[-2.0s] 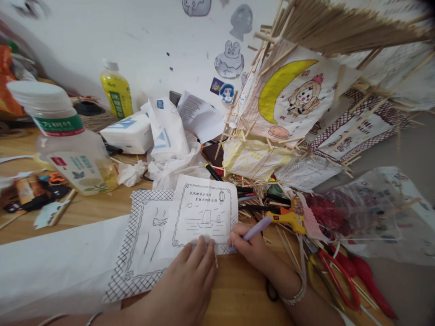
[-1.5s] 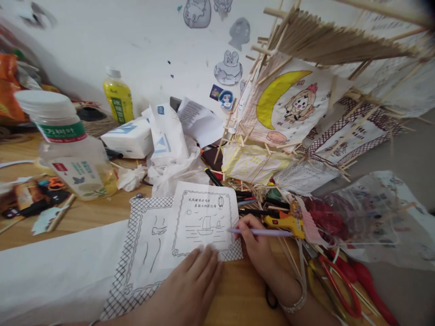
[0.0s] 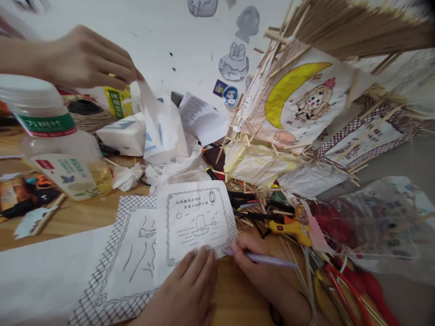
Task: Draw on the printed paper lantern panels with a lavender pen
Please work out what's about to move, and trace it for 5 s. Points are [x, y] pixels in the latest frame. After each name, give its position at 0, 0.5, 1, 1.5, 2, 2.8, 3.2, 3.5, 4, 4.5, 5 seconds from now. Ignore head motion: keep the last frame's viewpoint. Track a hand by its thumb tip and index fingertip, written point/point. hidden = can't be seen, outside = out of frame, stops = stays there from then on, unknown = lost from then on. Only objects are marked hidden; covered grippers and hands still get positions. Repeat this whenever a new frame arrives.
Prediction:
lavender pen: [262, 259] [260, 259] [259, 261] [259, 262] [258, 264] [263, 255] [262, 256] [262, 257] [261, 259] [266, 258] [278, 263]
paper panel with sailboat drawing: [196, 224] [196, 224] [196, 224] [195, 224] [196, 224] [196, 224] [196, 224] [196, 225] [196, 224] [196, 224] [203, 229]
left hand: [220, 303]/[219, 266] [219, 302]/[218, 268] [221, 303]/[218, 267] [224, 298]/[219, 265] [223, 302]/[220, 269] [224, 300]/[220, 269] [223, 301]/[221, 269] [223, 304]/[221, 270] [223, 304]/[220, 270] [221, 302]/[220, 270] [219, 312]/[225, 285]
right hand: [232, 244]/[239, 262] [230, 242]/[242, 262] [232, 245]/[242, 262] [231, 248]/[241, 265] [229, 249]/[237, 267] [235, 241]/[243, 257] [236, 241]/[244, 258] [235, 242]/[243, 260] [234, 246]/[242, 263] [236, 243]/[239, 259] [260, 250]/[250, 247]

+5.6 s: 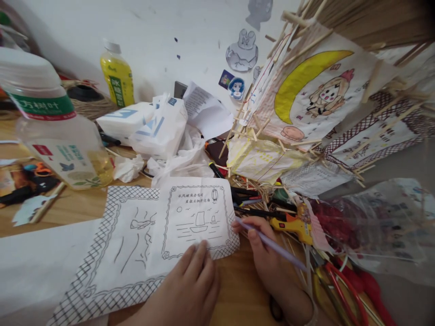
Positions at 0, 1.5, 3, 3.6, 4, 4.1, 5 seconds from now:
lavender pen: [269, 243] [259, 247] [258, 263] [265, 269] stops
paper panel with sailboat drawing: [197, 221] [206, 223] stops
left hand: [219, 298]/[217, 270] [220, 305]/[223, 279] [220, 303]/[224, 279] [223, 305]/[223, 285] [223, 307]/[224, 288] [223, 306]/[222, 288] [223, 311]/[222, 290]
right hand: [250, 229]/[241, 226] [230, 243]/[241, 259] [231, 246]/[232, 251] [236, 247]/[244, 268] [236, 248]/[244, 268] [236, 249]/[245, 268] [233, 252]/[240, 271]

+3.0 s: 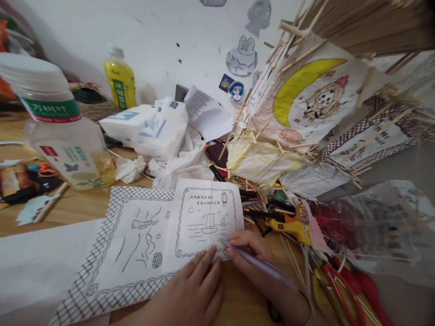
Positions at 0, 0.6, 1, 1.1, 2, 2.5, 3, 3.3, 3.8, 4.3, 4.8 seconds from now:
lavender pen: [257, 263] [264, 269] [263, 269] [263, 269] [261, 269] [260, 270] [258, 257] [262, 248] [259, 250] [260, 247] [262, 246]
left hand: [220, 302]/[223, 279] [223, 304]/[222, 285] [222, 307]/[223, 287] [222, 305]/[222, 288] [222, 310]/[222, 290] [223, 310]/[224, 288] [222, 309]/[224, 287] [222, 309]/[225, 288] [222, 314]/[223, 288] [223, 311]/[225, 288] [223, 308]/[226, 287]
right hand: [231, 246]/[231, 251] [236, 247]/[243, 268] [235, 248]/[243, 268] [235, 249]/[244, 267] [232, 252]/[239, 271] [231, 254]/[239, 274] [235, 243]/[235, 240] [234, 240]/[243, 257] stops

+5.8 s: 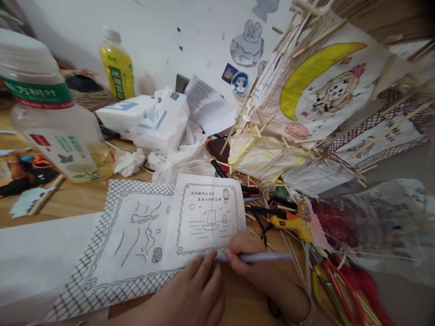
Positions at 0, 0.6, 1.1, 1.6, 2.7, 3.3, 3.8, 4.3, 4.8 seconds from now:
lavender pen: [256, 257] [257, 256] [258, 251] [265, 247] [261, 245] [262, 243] [268, 245] [258, 255] [257, 255]
right hand: [226, 248]/[233, 267] [229, 245]/[236, 264] [231, 240]/[240, 259] [237, 237]/[243, 254] [235, 240]/[243, 254] [237, 240]/[241, 255] [239, 236]/[238, 252] [228, 247]/[238, 265] [227, 248]/[238, 266]

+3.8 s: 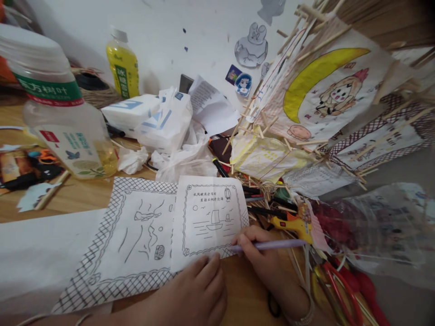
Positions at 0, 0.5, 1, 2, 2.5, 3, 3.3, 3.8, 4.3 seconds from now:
lavender pen: [268, 245] [258, 255] [257, 255] [262, 250] [263, 249] [261, 251] [259, 250] [261, 249] [262, 246]
right hand: [241, 236]/[239, 251] [229, 246]/[239, 264] [228, 247]/[238, 265] [231, 240]/[240, 259] [235, 239]/[243, 254] [231, 241]/[238, 257] [231, 242]/[237, 257] [234, 242]/[242, 256] [236, 241]/[241, 256]

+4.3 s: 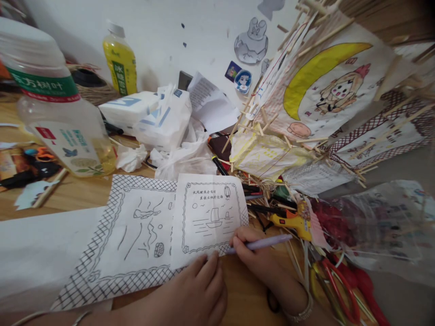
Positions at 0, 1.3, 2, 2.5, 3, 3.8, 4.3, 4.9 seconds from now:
lavender pen: [262, 243] [256, 254] [258, 250] [260, 247] [258, 248] [260, 246] [261, 244] [256, 254]
left hand: [222, 303]/[226, 282] [217, 316]/[221, 301] [218, 317]/[222, 299] [218, 312]/[221, 297] [216, 319]/[220, 301] [216, 319]/[219, 302] [217, 316]/[221, 296] [217, 314]/[223, 298]
right hand: [236, 239]/[241, 253] [225, 247]/[231, 264] [228, 240]/[236, 258] [233, 237]/[238, 252] [229, 240]/[233, 255] [233, 239]/[238, 254] [234, 239]/[237, 254] [223, 247]/[228, 263]

